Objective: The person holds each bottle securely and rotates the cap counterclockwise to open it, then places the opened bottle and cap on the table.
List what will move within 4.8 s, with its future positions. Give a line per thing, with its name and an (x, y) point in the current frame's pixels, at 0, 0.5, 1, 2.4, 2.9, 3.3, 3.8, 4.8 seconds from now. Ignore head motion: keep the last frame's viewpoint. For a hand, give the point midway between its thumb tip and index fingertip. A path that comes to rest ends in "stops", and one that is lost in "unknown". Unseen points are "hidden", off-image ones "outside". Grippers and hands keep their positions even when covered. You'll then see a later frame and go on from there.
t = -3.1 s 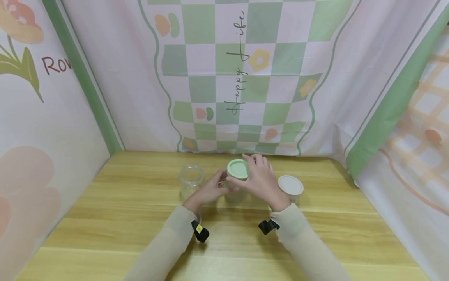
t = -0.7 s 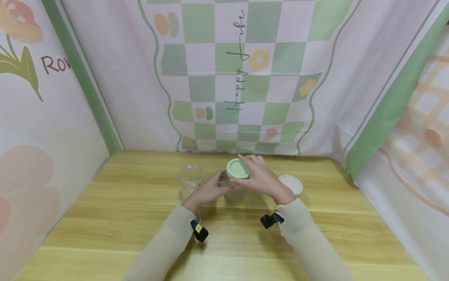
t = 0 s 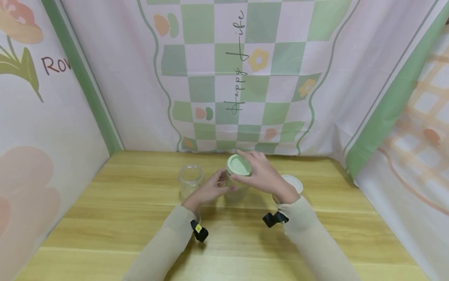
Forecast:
green jar lid: (239, 165) (243, 170) (247, 179) (238, 217) (238, 221) stops
right hand: (243, 163) (246, 167) (250, 178) (245, 216) (246, 221) (246, 221) (246, 212) (258, 190)

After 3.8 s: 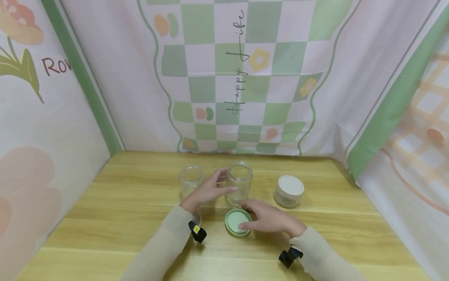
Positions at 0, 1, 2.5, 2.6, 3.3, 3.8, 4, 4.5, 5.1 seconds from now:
left hand: (242, 177) (237, 172) (283, 188) (286, 190) (290, 191) (291, 191) (294, 191) stops
right hand: (247, 213) (259, 191) (298, 182) (300, 182) (300, 182) (296, 182) stops

